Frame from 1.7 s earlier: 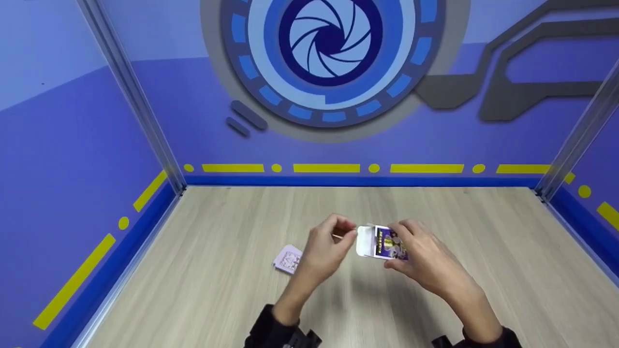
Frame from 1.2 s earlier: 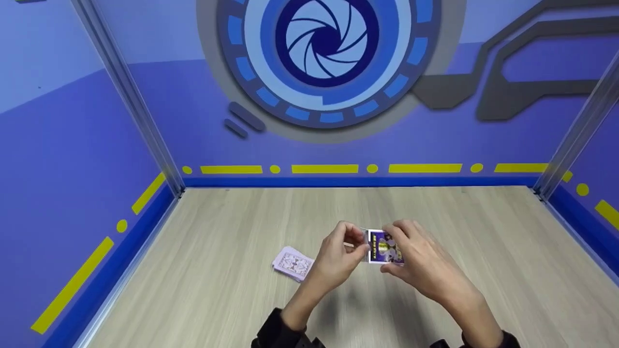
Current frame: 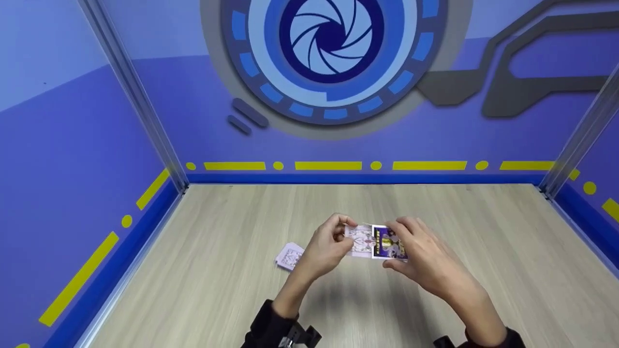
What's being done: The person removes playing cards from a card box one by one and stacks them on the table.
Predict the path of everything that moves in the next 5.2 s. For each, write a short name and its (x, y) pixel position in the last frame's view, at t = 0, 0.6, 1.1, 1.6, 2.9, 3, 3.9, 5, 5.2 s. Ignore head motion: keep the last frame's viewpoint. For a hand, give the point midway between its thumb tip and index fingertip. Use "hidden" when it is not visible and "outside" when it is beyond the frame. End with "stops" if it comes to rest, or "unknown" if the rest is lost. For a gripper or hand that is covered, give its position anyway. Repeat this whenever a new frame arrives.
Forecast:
purple playing card box: (390, 243) (391, 242) (392, 242) (401, 238) (403, 240) (403, 240) (402, 240) (389, 245) (387, 246)
pink-backed playing card: (359, 241) (354, 241) (346, 239) (311, 236) (304, 261) (304, 261) (302, 258) (294, 256) (294, 256)
left hand: (356, 236) (360, 247) (350, 242) (306, 235) (306, 264) (305, 263) (302, 255) (370, 244) (369, 245)

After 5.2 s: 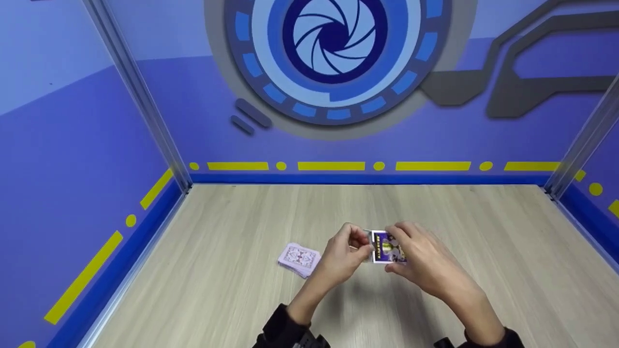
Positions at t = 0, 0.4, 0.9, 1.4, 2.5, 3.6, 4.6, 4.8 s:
purple playing card box: (390, 246) (388, 248) (386, 249) (394, 243) (396, 243) (406, 239) stops
pink-backed playing card: hidden hidden hidden (360, 242) (356, 242) (303, 251) (304, 259) (304, 259)
left hand: (372, 246) (371, 248) (369, 248) (358, 237) (358, 244) (301, 255) (304, 262) (303, 263)
right hand: (388, 253) (388, 254) (386, 254) (391, 250) (393, 249) (405, 245) stops

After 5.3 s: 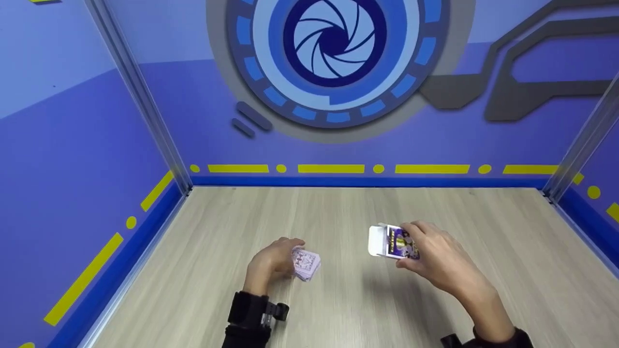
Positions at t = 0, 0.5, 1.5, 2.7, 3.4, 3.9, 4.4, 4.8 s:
purple playing card box: (402, 243) (407, 240) (389, 244) (390, 246) (390, 246) (393, 244) (403, 240) (405, 239)
pink-backed playing card: hidden hidden hidden (363, 245) (357, 245) (355, 243) (324, 232) (304, 230)
left hand: (300, 263) (311, 229) (367, 244) (362, 246) (364, 250) (357, 246) (324, 233) (301, 231)
right hand: (401, 249) (404, 247) (389, 251) (389, 251) (389, 252) (391, 250) (401, 246) (403, 245)

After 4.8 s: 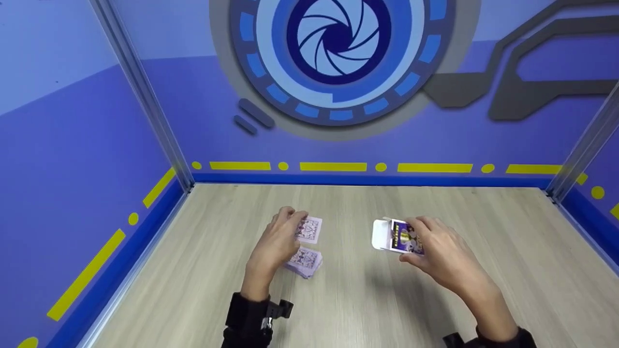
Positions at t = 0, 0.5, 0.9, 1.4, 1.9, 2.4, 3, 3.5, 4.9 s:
purple playing card box: (408, 238) (408, 238) (407, 238) (406, 238) (405, 239) (406, 238) (407, 235) (398, 239) (388, 246)
pink-backed playing card: (307, 228) (305, 249) (308, 256) (309, 260) (309, 261) (307, 259) stops
left hand: (303, 229) (302, 249) (305, 255) (307, 261) (306, 259) (302, 254) (331, 214) (371, 241) (369, 246)
right hand: (406, 244) (406, 244) (405, 245) (405, 246) (405, 246) (405, 246) (405, 242) (397, 244) (388, 251)

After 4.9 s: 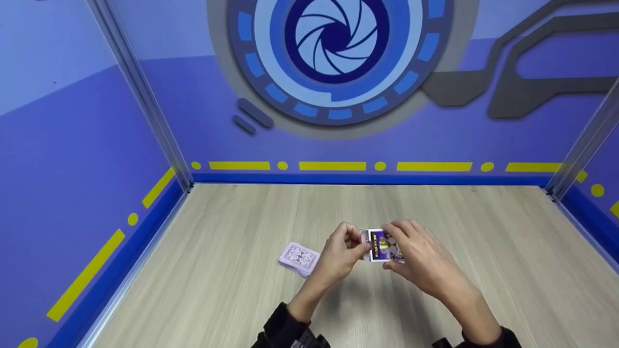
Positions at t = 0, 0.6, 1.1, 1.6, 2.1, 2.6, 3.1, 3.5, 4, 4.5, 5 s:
purple playing card box: (387, 245) (393, 240) (392, 240) (396, 240) (401, 238) (400, 238) (400, 238) (399, 239) (399, 239) (401, 238) (396, 239)
pink-backed playing card: (365, 245) (359, 238) (356, 241) (345, 238) (313, 229) (306, 247) (304, 257) (307, 261) (307, 261) (298, 256) (298, 256)
left hand: (368, 245) (358, 234) (362, 247) (347, 241) (315, 232) (307, 249) (305, 255) (307, 259) (305, 260) (312, 237) (357, 233)
right hand: (387, 250) (392, 246) (392, 246) (396, 247) (401, 245) (401, 245) stops

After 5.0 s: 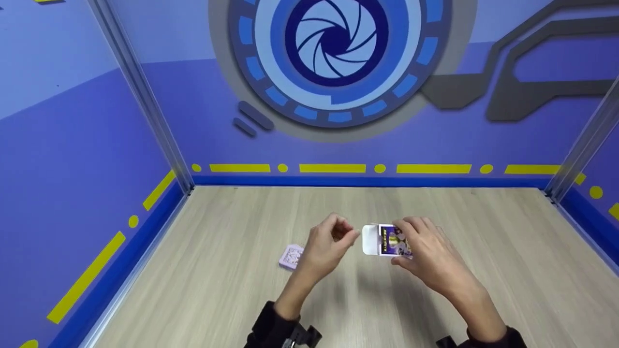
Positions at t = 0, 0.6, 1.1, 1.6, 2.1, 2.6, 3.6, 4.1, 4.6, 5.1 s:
purple playing card box: (396, 241) (384, 247) (382, 249) (389, 244) (393, 241) (391, 243) (400, 237) stops
pink-backed playing card: hidden hidden (362, 248) (361, 242) (357, 239) (356, 242) (317, 228) (307, 253) stops
left hand: (357, 235) (367, 246) (364, 249) (358, 241) (352, 237) (361, 248) (319, 240) (301, 260) stops
right hand: (396, 247) (385, 253) (383, 254) (388, 251) (393, 247) (391, 249) (398, 244) stops

